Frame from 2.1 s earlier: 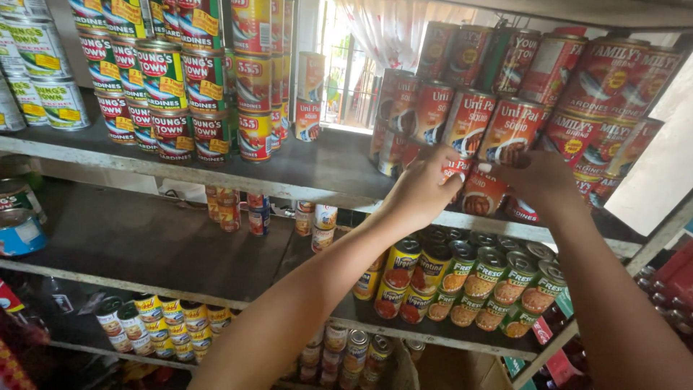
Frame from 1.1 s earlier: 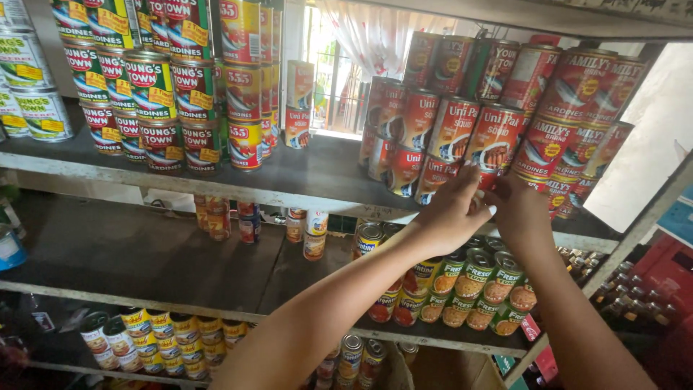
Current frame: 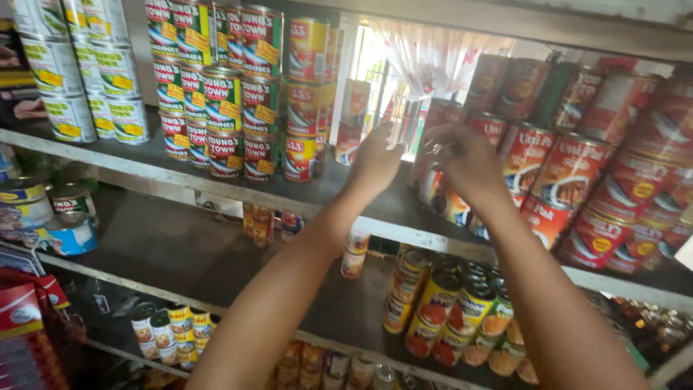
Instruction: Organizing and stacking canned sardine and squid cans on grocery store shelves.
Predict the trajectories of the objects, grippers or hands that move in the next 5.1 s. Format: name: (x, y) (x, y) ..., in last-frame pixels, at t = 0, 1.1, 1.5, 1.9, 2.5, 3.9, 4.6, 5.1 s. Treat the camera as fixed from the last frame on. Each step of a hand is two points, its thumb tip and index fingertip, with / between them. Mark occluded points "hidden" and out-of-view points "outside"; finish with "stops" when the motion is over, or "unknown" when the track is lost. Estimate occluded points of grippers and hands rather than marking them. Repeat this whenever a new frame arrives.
small orange Uni-Pak can: (355, 102) (355, 102) (355, 102) (358, 106) (384, 107) hidden outside outside
small orange Uni-Pak can: (348, 144) (348, 144) (348, 142) (344, 146) (350, 138) (547, 135) outside outside
left hand: (402, 145)/(396, 125) (357, 129)/(333, 110) (358, 125)/(343, 123) (349, 129)/(342, 116) (358, 137)/(357, 123) (552, 131)/(533, 89) outside outside
right hand: (439, 148)/(433, 136) (367, 135)/(373, 110) (369, 141)/(362, 128) (351, 127)/(363, 107) (369, 113)/(390, 107) unknown

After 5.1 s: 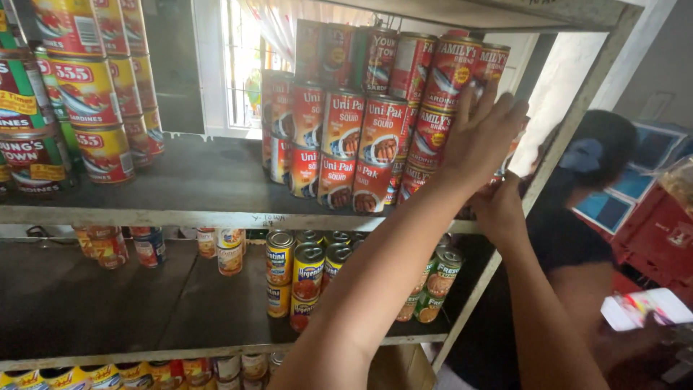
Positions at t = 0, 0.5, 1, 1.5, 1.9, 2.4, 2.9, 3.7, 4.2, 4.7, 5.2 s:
small orange Uni-Pak can: (509, 139) (515, 144) (496, 143) (496, 143) hidden hidden hidden hidden hidden hidden hidden
stack of three 555 sardine cans: (84, 92) (84, 92) (84, 92) (84, 92) (84, 92) (94, 104) (105, 106) (147, 109) (193, 113) (221, 113) (236, 109)
left hand: (517, 129)/(521, 103) (509, 128)/(519, 113) (450, 133)/(475, 93) (290, 149)/(296, 100) (116, 146)/(79, 109) (109, 172)/(80, 152) (109, 176)/(82, 151) (110, 173)/(94, 156) (116, 177)/(96, 156) (118, 178)/(94, 153) (119, 176)/(92, 151)
right hand: (468, 192)/(494, 179) (486, 177)/(496, 169) (488, 178)/(499, 176) (422, 179)/(460, 149) (227, 156)/(229, 119) (127, 160)/(138, 156) (128, 153)/(146, 149) (149, 168)/(166, 160) (197, 166)/(211, 166) (224, 162)/(233, 158) (245, 164)/(242, 151)

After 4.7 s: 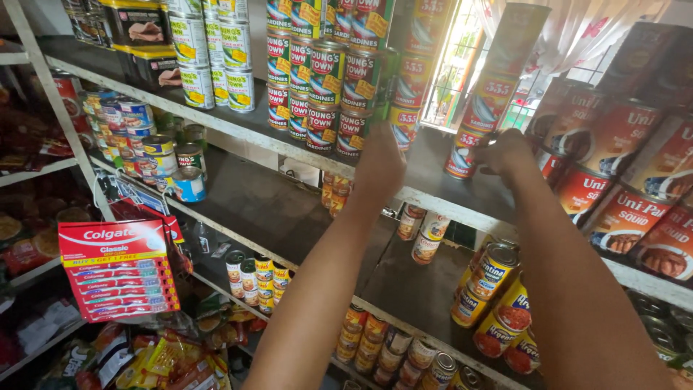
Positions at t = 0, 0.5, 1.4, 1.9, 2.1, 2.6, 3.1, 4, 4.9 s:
stack of three 555 sardine cans: (489, 103) (500, 100) (505, 95) (504, 95) (505, 96) (512, 91) (522, 94) (528, 93) (536, 92)
left hand: (394, 146)/(386, 122) (398, 145)/(387, 121) (477, 137)/(464, 125) (472, 128)/(466, 124) (474, 128)/(467, 123) (484, 127)/(480, 115) (493, 128)/(491, 119) (509, 84)/(509, 86) (520, 82)/(521, 96)
right hand: (470, 151)/(478, 149) (485, 158)/(485, 144) (489, 157)/(486, 149) (478, 153)/(481, 143) (476, 148)/(479, 138) (485, 150)/(480, 143) (485, 161)/(481, 155) stops

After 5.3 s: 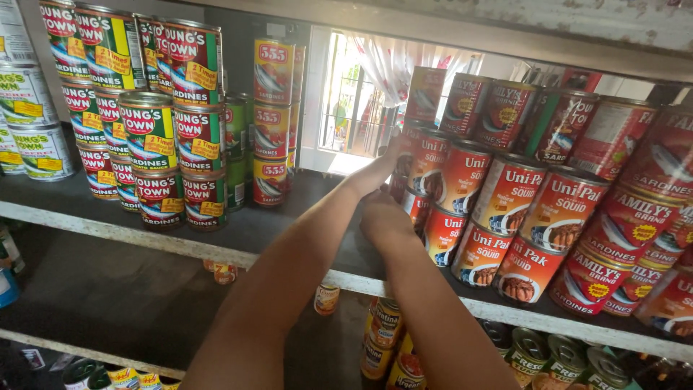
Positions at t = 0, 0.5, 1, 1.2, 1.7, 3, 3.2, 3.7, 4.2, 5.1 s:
stack of three 555 sardine cans: (412, 139) (419, 135) (420, 136) (421, 137) (425, 136) (437, 135) stops
stack of three 555 sardine cans: (272, 130) (272, 130) (272, 130) (272, 130) (272, 130) (272, 130) (280, 142) (290, 140) (335, 148) (367, 149)
left hand: (398, 136)/(399, 142) (393, 139)/(397, 152) (391, 138)/(400, 152) (389, 138)/(408, 160) (391, 136)/(405, 160) (301, 193)/(280, 176) (302, 201)/(285, 188) (298, 193)/(287, 179) (318, 193)/(305, 179) (350, 187)/(340, 170)
right hand: (373, 214)/(370, 202) (373, 215)/(373, 204) (375, 216)/(375, 205) (376, 214)/(380, 199) (378, 216)/(377, 201) (305, 186)/(314, 174) (289, 170)/(299, 176) (289, 168)/(311, 168) (327, 183)/(341, 179) (370, 196)/(379, 183)

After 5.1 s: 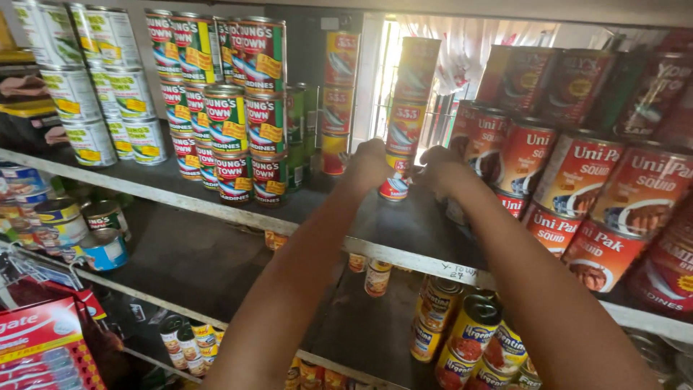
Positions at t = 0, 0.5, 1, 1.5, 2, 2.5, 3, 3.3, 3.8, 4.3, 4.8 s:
stack of three 555 sardine cans: (405, 128) (417, 127) (438, 123) (449, 121) (457, 125) (458, 128) (459, 126) (451, 126) stops
left hand: (392, 170)/(382, 153) (402, 167)/(393, 155) (419, 163)/(408, 145) (428, 159)/(423, 144) (429, 157)/(425, 146) (431, 164)/(428, 145) (434, 159)/(439, 139) (419, 162)/(429, 133) (388, 144)/(376, 123) (349, 161)/(338, 144) (350, 162)/(342, 145)
right hand: (412, 179)/(422, 166) (419, 195)/(410, 177) (425, 193)/(422, 180) (421, 196)/(421, 194) (420, 196)/(420, 194) (422, 197)/(419, 193) (425, 196)/(423, 194) (421, 195)/(422, 190) (424, 193)/(422, 185) (368, 146)/(370, 143) (345, 144)/(350, 146)

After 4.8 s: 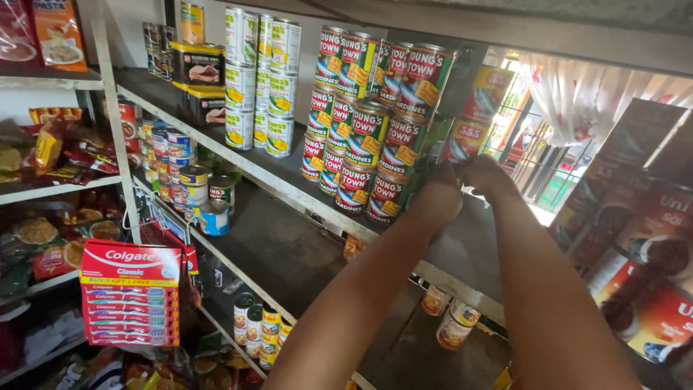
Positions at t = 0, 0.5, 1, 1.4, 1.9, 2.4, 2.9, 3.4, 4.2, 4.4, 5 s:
stack of three 555 sardine cans: (468, 141) (476, 146) (516, 157) (552, 171) (550, 159) (544, 160) (544, 164) (552, 164) (563, 175) stops
left hand: (455, 190)/(449, 170) (450, 194)/(445, 168) (449, 193)/(447, 168) (451, 196)/(450, 166) (463, 195)/(456, 165) (516, 194)/(502, 177) (506, 185)/(502, 181) (513, 188)/(510, 184) (440, 162)/(442, 129) (377, 170)/(375, 142) (379, 192)/(375, 197)
right hand: (453, 170)/(456, 173) (454, 172)/(468, 179) (492, 190)/(510, 183) (525, 203)/(543, 190) (528, 209)/(550, 222) (514, 228)/(522, 210) (525, 221)/(525, 213) (533, 225)/(528, 214) (502, 211)/(504, 204) (448, 191)/(448, 183) (384, 191)/(410, 180)

